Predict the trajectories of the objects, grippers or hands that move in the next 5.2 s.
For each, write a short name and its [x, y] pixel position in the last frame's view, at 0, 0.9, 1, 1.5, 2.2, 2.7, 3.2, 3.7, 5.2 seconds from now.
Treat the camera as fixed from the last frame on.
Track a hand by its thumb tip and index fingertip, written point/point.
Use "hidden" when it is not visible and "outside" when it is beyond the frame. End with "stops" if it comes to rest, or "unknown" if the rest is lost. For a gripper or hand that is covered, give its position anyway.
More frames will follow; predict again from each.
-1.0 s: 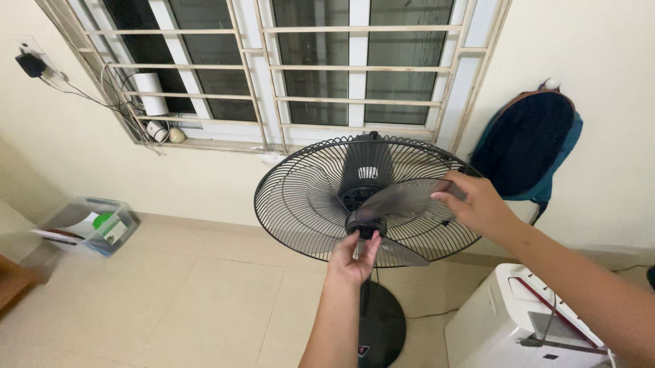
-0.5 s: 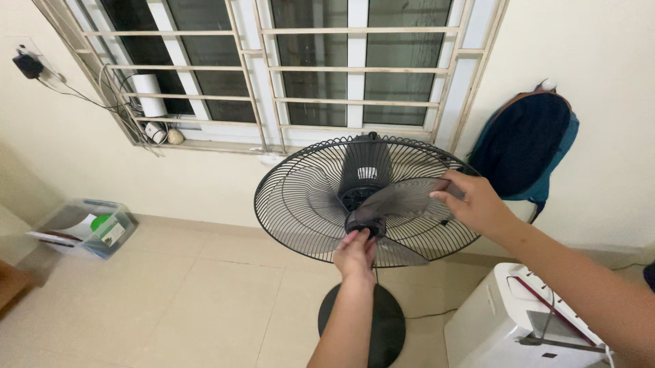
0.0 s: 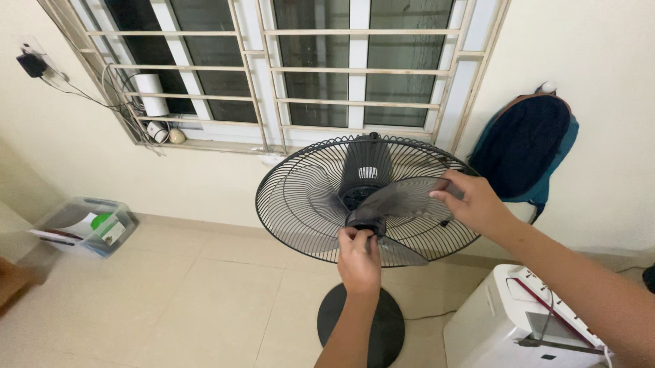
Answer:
left hand: [375, 237]/[368, 233] [356, 230]/[364, 232] [356, 229]/[364, 231] [373, 231]/[361, 230] [378, 237]/[359, 232] [339, 240]/[361, 243] [355, 230]/[364, 231] [371, 233]/[360, 232] [354, 231]/[364, 233]

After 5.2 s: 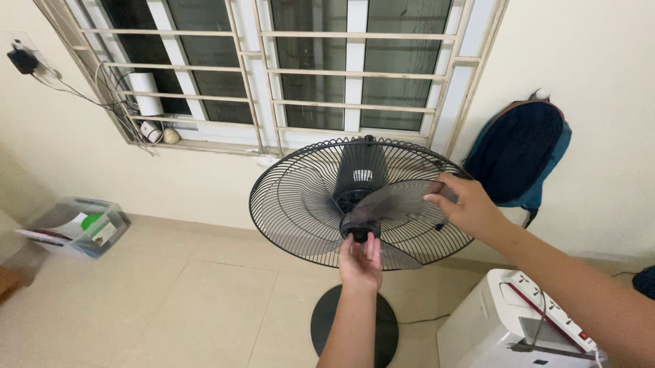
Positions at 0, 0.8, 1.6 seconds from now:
left hand: [349, 234]/[360, 236] [370, 240]/[359, 234] [347, 239]/[354, 237]

